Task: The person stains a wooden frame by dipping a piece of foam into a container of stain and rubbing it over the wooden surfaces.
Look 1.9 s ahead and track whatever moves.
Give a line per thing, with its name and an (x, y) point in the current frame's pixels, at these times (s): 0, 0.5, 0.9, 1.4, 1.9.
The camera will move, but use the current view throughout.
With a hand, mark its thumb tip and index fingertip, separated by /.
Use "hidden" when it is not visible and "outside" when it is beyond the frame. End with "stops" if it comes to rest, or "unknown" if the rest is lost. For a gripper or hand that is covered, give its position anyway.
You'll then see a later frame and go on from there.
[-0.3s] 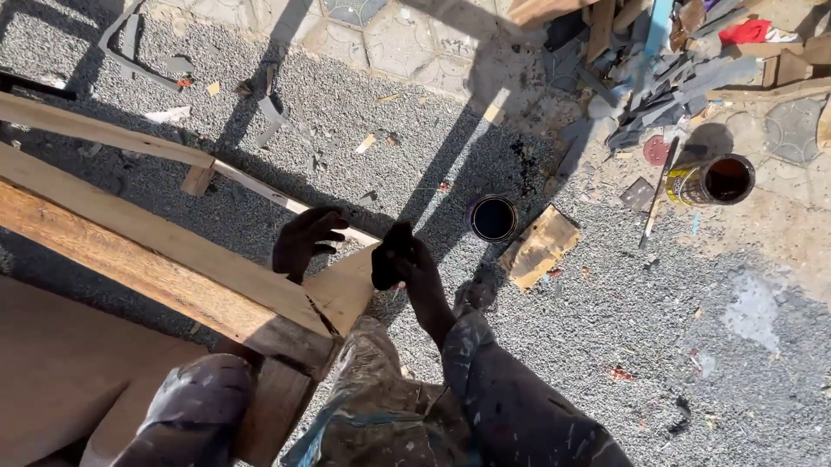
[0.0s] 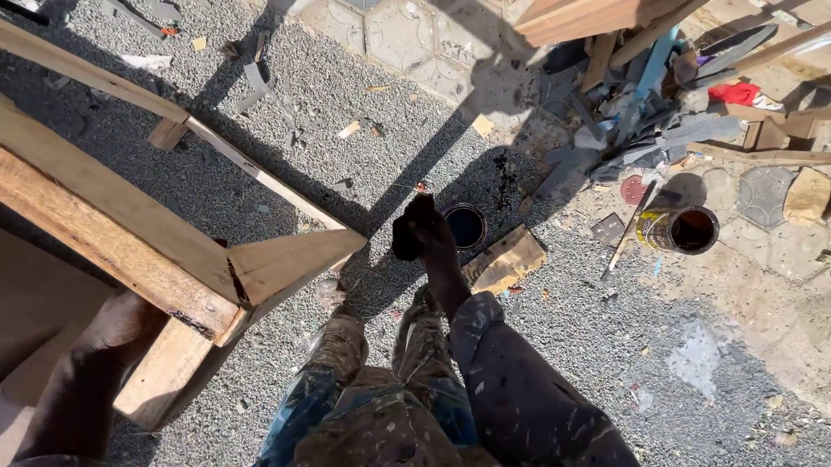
dark stain-soaked foam piece: (412, 228) (339, 197) (390, 257) (441, 262) (471, 242)
left hand: (170, 294)/(179, 270) (207, 263)/(225, 239) (234, 318)/(241, 318) (428, 288)/(422, 261) (468, 240)/(472, 232)
right hand: (406, 226)/(412, 212) (347, 204)/(346, 173) (385, 252)/(391, 241) (439, 253)/(450, 253) (477, 247)/(475, 242)

